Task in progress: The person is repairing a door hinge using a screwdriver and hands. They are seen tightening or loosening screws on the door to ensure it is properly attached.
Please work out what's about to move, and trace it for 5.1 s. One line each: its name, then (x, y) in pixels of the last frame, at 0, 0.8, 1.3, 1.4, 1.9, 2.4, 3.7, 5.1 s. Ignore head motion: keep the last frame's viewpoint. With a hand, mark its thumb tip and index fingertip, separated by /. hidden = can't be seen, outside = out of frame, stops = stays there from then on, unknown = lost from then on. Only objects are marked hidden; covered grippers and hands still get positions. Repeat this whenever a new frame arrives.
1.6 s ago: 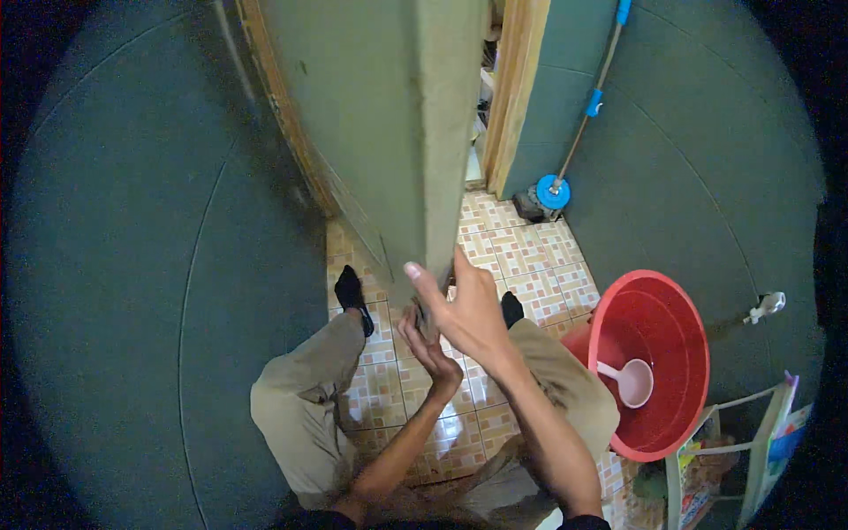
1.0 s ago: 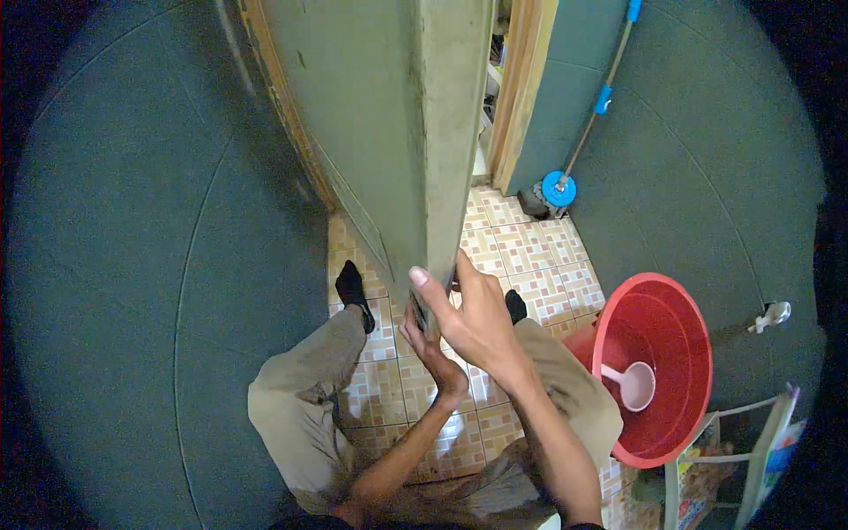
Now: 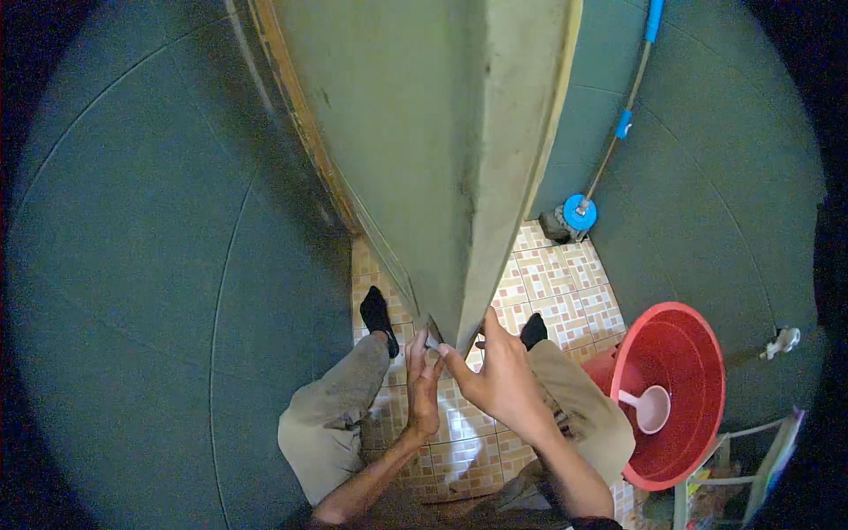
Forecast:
green door: (431, 159) (419, 187) (438, 198) (443, 192) (422, 195) (439, 170) (429, 166) (404, 169)
small metal hinge: (433, 334) (424, 360) (428, 357) (432, 357) (416, 356) (416, 355) (393, 323) (411, 341)
left hand: (425, 363)/(423, 329) (443, 385)/(418, 348) (451, 385)/(423, 350) (451, 384)/(424, 351) (448, 394)/(410, 350) (430, 378)/(409, 347) (390, 348)/(390, 312) (403, 355)/(408, 327)
right hand: (451, 349)/(470, 311) (470, 362)/(458, 322) (467, 367)/(458, 321) (468, 367)/(460, 320) (455, 370)/(447, 324) (462, 368)/(454, 327) (446, 377)/(440, 332) (453, 374)/(448, 325)

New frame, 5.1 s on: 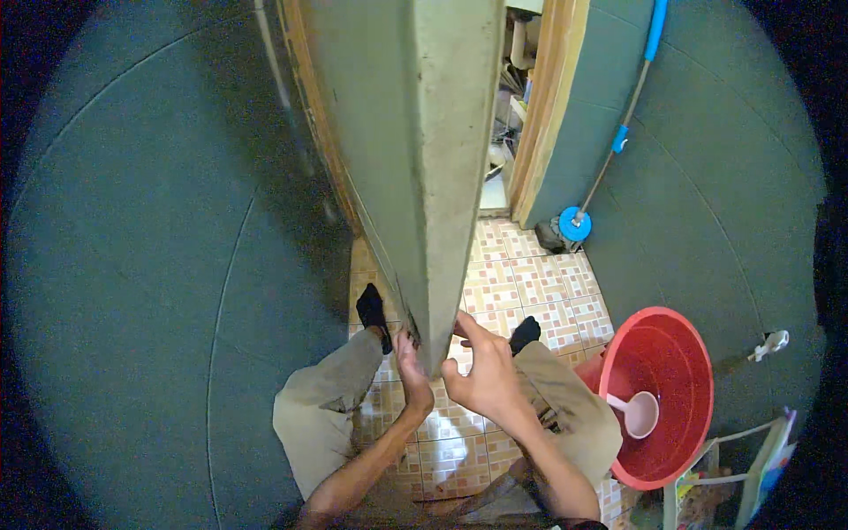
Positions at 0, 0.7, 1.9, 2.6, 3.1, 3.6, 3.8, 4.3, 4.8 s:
green door: (417, 166) (409, 175) (417, 191) (415, 194) (363, 167) (350, 154) (355, 158) (357, 158) (451, 155)
small metal hinge: (412, 331) (412, 330) (409, 329) (411, 329) hidden hidden hidden hidden (404, 314)
left hand: (404, 344)/(409, 319) (405, 343)/(406, 317) (413, 356)/(404, 316) (412, 351)/(404, 318) (390, 342)/(401, 322) (396, 337)/(412, 324) (395, 334)/(408, 319) (390, 343)/(389, 315) (402, 337)/(400, 314)

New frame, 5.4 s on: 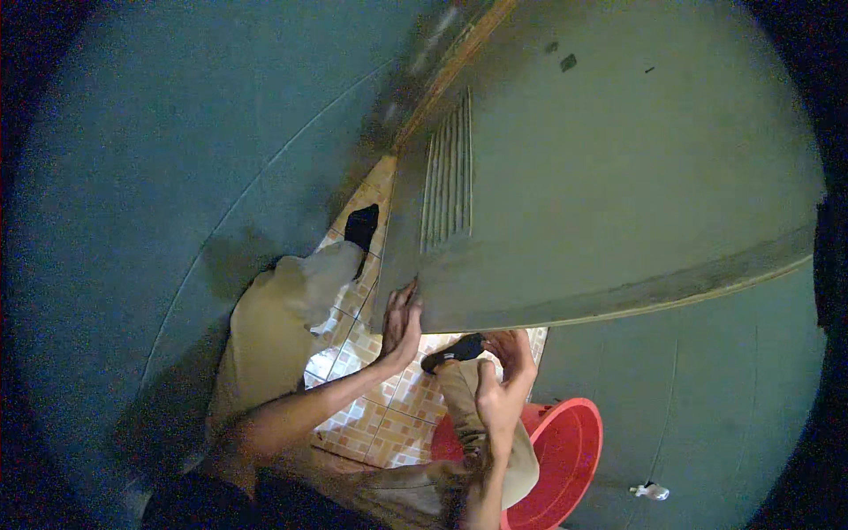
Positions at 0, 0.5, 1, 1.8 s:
green door: (583, 179) (597, 190) (547, 169) (544, 174)
small metal hinge: (415, 285) (449, 286) (398, 286) (412, 286)
left hand: (418, 302)/(414, 284) (440, 328)/(443, 283) (380, 280)/(397, 272) (402, 297)/(410, 276)
right hand: (489, 365)/(507, 322) (483, 358)/(498, 324) (467, 359)/(487, 314) (480, 355)/(502, 313)

